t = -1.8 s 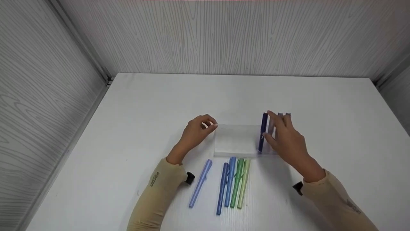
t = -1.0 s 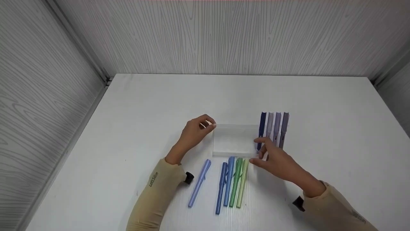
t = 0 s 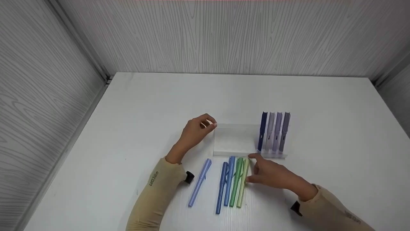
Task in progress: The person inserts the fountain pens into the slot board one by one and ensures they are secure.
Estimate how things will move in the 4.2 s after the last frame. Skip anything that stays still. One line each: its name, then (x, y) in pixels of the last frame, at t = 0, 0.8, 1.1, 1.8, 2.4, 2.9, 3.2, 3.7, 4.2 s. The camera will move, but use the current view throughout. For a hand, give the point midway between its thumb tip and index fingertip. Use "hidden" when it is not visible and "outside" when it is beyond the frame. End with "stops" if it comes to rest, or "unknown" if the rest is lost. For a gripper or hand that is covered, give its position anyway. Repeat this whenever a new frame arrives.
light green fountain pen: (243, 183) (248, 184) (250, 184) (253, 185) (253, 184) (252, 177) (251, 171) (254, 154) (257, 139)
right hand: (243, 164) (240, 167) (242, 167) (240, 169) (243, 166) (243, 159) (244, 153) (251, 137) (256, 125)

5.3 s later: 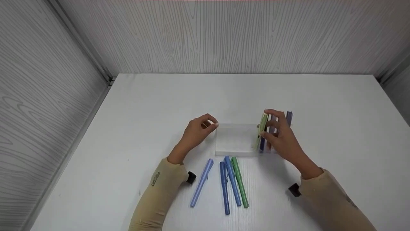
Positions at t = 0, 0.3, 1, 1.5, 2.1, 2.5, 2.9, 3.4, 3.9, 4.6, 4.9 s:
right hand: (260, 119) (260, 121) (258, 123) (257, 119) (257, 117) (254, 125) (247, 139) (234, 158) (231, 165) stops

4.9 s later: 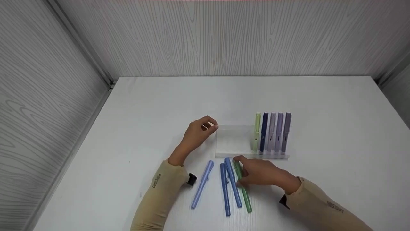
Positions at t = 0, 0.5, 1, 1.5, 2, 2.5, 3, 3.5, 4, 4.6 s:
green fountain pen: (243, 186) (246, 186) (248, 180) (247, 162) (248, 150) (251, 137) (252, 132) stops
right hand: (232, 169) (235, 169) (237, 161) (239, 144) (242, 134) (249, 123) stops

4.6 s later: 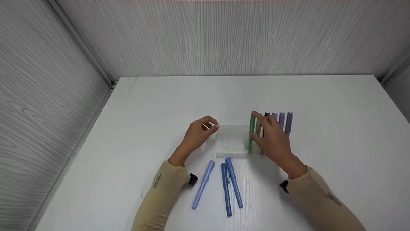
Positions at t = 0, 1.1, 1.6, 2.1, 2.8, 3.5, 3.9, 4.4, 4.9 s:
medium blue fountain pen: (234, 182) (234, 182) (234, 182) (234, 182) (234, 183) (235, 185) (238, 185) (240, 183) (242, 176)
right hand: (249, 120) (248, 119) (245, 127) (233, 148) (225, 165) (225, 167) (227, 167) (229, 165) (231, 157)

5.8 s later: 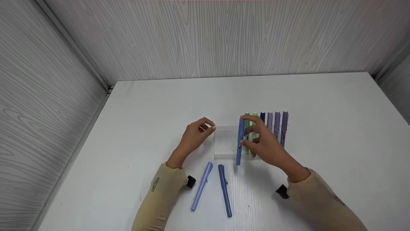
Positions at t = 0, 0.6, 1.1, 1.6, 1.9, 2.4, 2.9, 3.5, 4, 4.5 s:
medium blue fountain pen: (240, 142) (243, 134) (243, 134) (242, 135) stops
right hand: (237, 127) (241, 122) (242, 122) (240, 124) (239, 125) (238, 123) (238, 121) (238, 120) (232, 138) (224, 160)

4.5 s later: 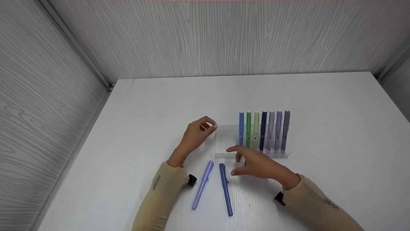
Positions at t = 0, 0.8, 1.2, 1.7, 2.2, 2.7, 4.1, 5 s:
dark blue fountain pen: (226, 189) (226, 189) (226, 189) (226, 189) (226, 191) (224, 190) (231, 180) (235, 170)
right hand: (225, 159) (223, 169) (222, 169) (223, 169) (223, 171) (222, 171) (226, 160) (229, 148)

